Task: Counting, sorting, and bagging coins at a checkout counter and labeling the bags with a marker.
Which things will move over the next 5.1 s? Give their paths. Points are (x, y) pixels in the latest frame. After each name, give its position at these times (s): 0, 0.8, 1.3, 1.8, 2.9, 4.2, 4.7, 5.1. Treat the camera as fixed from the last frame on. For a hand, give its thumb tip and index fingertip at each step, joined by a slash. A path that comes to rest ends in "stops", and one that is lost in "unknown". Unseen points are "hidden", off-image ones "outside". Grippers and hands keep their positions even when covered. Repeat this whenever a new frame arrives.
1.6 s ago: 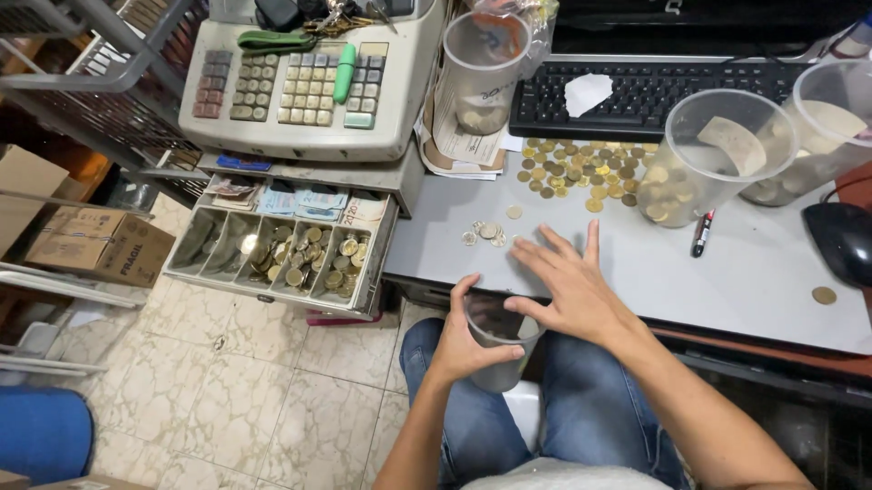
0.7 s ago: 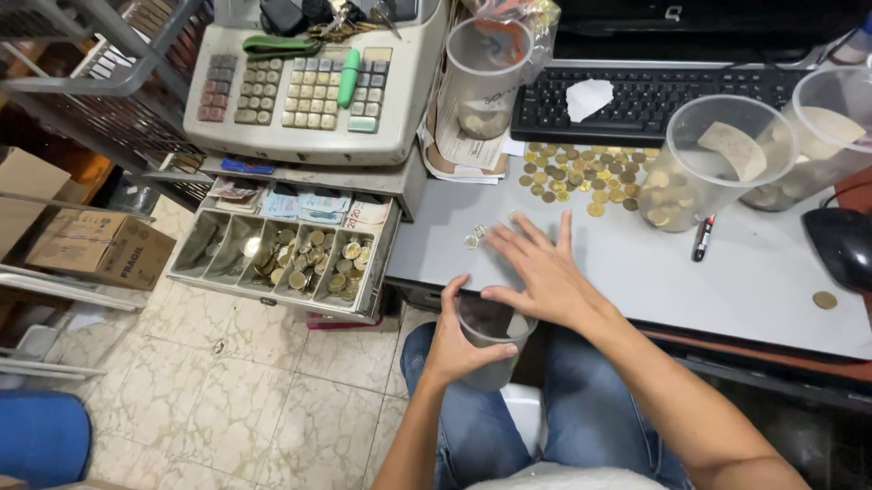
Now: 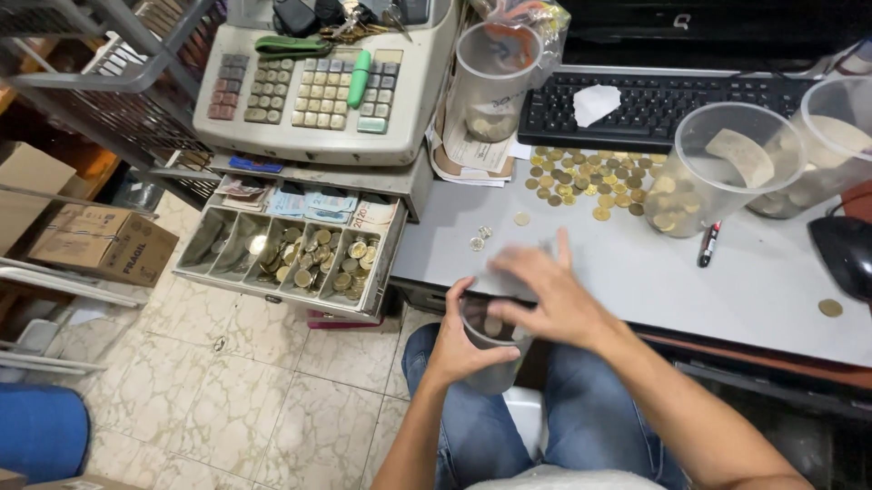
clear plastic cup: (492, 340) (490, 347) (479, 352) (593, 196) (846, 17) (526, 165) stops
black marker: (710, 242) (710, 242) (710, 242) (710, 242) (710, 242) (711, 226) (757, 243) (734, 278)
white paper slip with writing: hidden hidden hidden hidden outside (688, 278) stops
bunch of silver coins: (482, 241) hidden hidden (615, 204) hidden hidden hidden hidden
left hand: (519, 356)/(472, 275) (512, 354)/(466, 282) (503, 380)/(452, 289) (649, 252)/(611, 105) (834, 117)/outside (569, 202)/(477, 138) (683, 359)/(684, 309) (678, 288)/(677, 231)
right hand: (491, 314)/(493, 265) (464, 304)/(464, 250) (868, 125)/(862, 102) (835, 129)/(815, 116) (801, 296)/(807, 271) (697, 244)/(717, 214) (720, 277)/(749, 240) (747, 276)/(736, 269)

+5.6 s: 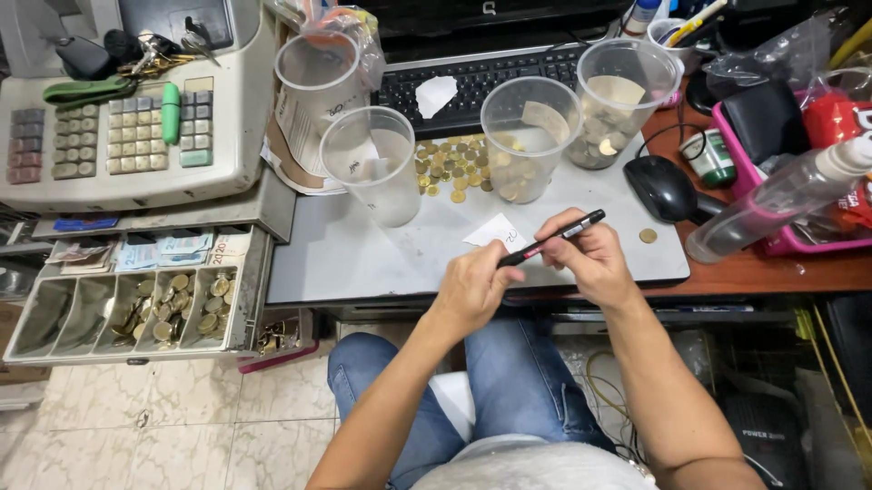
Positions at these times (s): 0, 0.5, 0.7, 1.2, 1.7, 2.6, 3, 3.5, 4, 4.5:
black marker: (552, 238) (571, 208) (567, 212) (560, 218) (565, 224) (522, 267) (589, 201) (684, 44) (634, 59) (634, 59)
white paper slip with writing: (493, 234) (516, 223) (515, 228) (513, 225) (516, 225) (520, 229) (520, 229) (520, 229) (472, 270) hidden
left hand: (522, 273)/(505, 269) (523, 260)/(517, 238) (525, 269)/(521, 240) (526, 266)/(520, 239) (529, 265)/(520, 242) (512, 272)/(516, 238) (533, 267)/(515, 239) (531, 270)/(516, 246) (447, 290)/(468, 274) (345, 198)/(355, 175)
right hand: (543, 240)/(537, 236) (558, 198)/(552, 192) (538, 211)/(543, 208) (533, 218)/(536, 217) (535, 222)/(538, 224) (499, 272)/(495, 264) (571, 214)/(577, 218) (662, 40)/(674, 62) (667, 83)/(651, 109) (398, 199)/(401, 126)

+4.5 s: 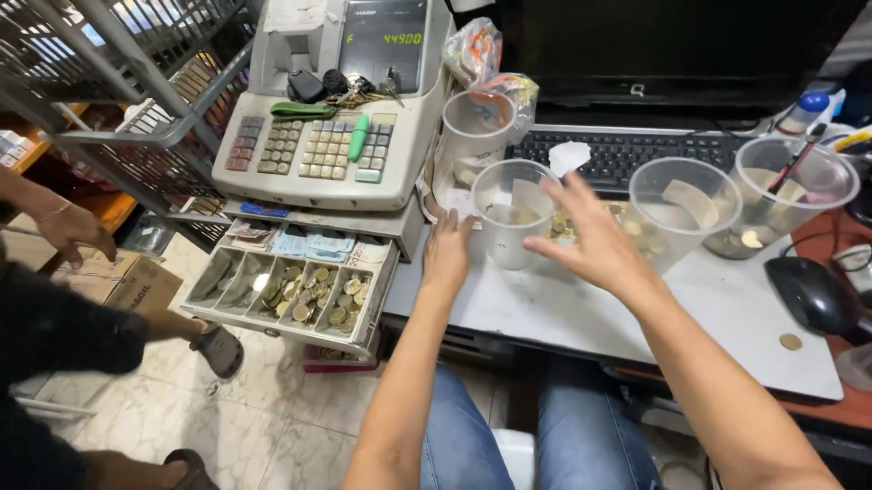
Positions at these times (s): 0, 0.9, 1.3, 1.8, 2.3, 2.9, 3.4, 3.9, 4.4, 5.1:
clear plastic cup: (514, 214) (481, 193) stops
cash drawer with coins: (286, 286) (286, 286) (286, 286) (286, 286) (288, 283) (294, 251) (292, 252) (299, 261) stops
small clear plastic bag: hidden hidden hidden hidden hidden hidden (330, 306) (323, 362) (393, 364) (418, 372)
left hand: (459, 236)/(473, 218) (454, 245)/(447, 210) (442, 245)/(439, 218) (455, 325)/(438, 303) (353, 382)/(344, 374) (364, 295)/(362, 292) (333, 322)/(327, 322) (262, 385)/(258, 389) (345, 359)/(334, 364) (338, 358)/(324, 370)
right hand: (525, 249)/(542, 185) (487, 203)/(516, 178) (493, 223)/(523, 166) (418, 313)/(410, 269) (364, 310)/(363, 288) (379, 269)/(367, 239) (382, 274)/(374, 247) (377, 326)/(356, 315) (445, 319)/(444, 311) (472, 354)/(467, 324)

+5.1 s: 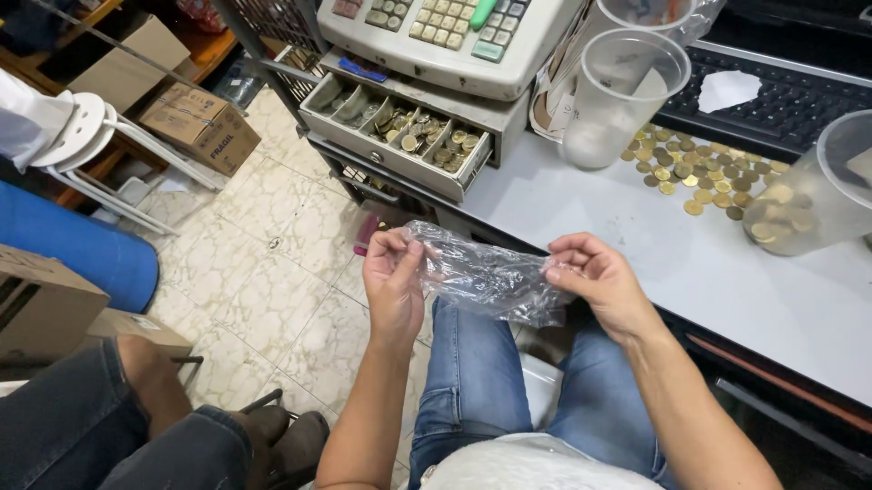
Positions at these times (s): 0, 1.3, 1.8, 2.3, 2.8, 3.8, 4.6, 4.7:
small clear plastic bag: (486, 278) (540, 271) (537, 277) (533, 301) (463, 283) (380, 228) stops
small clear plastic bag: hidden hidden hidden (396, 358) (396, 358) (404, 344) (398, 252) (402, 253)
left hand: (417, 240)/(401, 248) (458, 302)/(458, 325) (468, 302)/(462, 330) (534, 305)/(519, 257) (450, 277)/(450, 277) (399, 355)/(402, 348) (365, 263)/(358, 262) (371, 259)/(365, 257)
right hand: (546, 277)/(550, 246) (607, 245)/(621, 260) (603, 249)/(626, 213) (533, 287)/(546, 265) (455, 278)/(450, 265) (414, 258)/(408, 231) (448, 238)/(455, 230) (457, 252)/(463, 242)

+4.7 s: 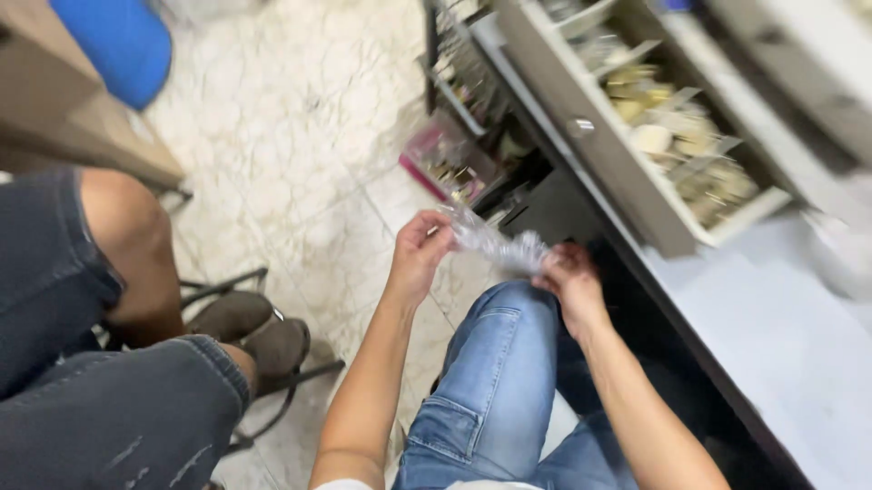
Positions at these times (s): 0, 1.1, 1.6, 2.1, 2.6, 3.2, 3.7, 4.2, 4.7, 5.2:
small clear plastic bag: (496, 242) outside outside outside outside outside outside outside outside outside
left hand: (454, 228)/(446, 221) outside outside outside outside outside outside outside outside outside
right hand: (545, 259)/(555, 248) outside outside outside outside outside outside outside outside outside

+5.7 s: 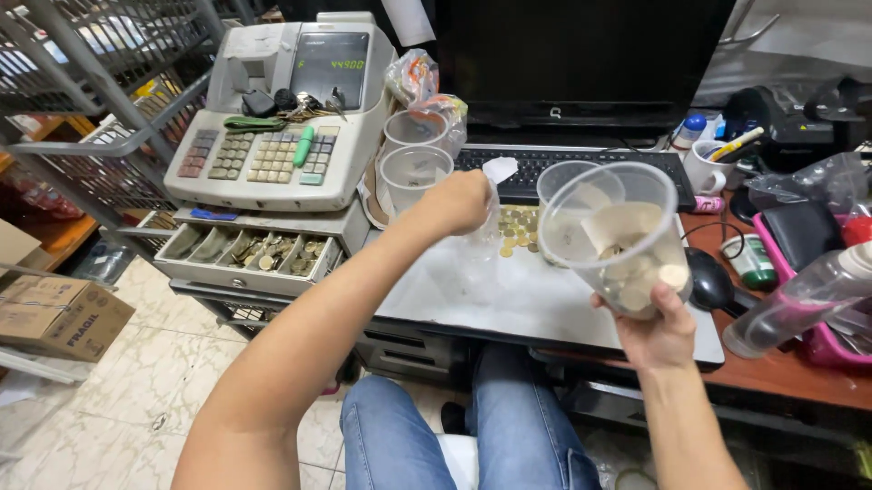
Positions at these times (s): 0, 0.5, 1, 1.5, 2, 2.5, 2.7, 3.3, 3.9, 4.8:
clear plastic cup with tape label: (620, 241) (599, 214) (572, 206) (554, 192) (524, 165) (504, 149) (562, 110) (662, 188) (653, 207) (653, 207)
small clear plastic bag: (480, 245) (484, 277) (480, 282) (481, 272) (476, 272) (470, 269) (472, 261) (477, 247) (477, 252) (480, 293)
left hand: (481, 202)/(482, 208) (488, 232)/(495, 226) (496, 265)/(493, 241) (494, 256)/(493, 236) (488, 239)/(491, 224) (477, 225)/(489, 210) (480, 212)/(481, 205) (470, 197)/(472, 211) (485, 208)/(471, 220) (447, 255)/(507, 275)
right hand: (664, 280)/(648, 243) (614, 245)/(656, 187) (581, 233)/(617, 168) (547, 222)/(581, 144) (535, 178)/(556, 114) (515, 158)/(526, 102) (571, 116)/(581, 108) (648, 202)/(693, 181) (644, 237)/(728, 177) (502, 303)/(471, 280)

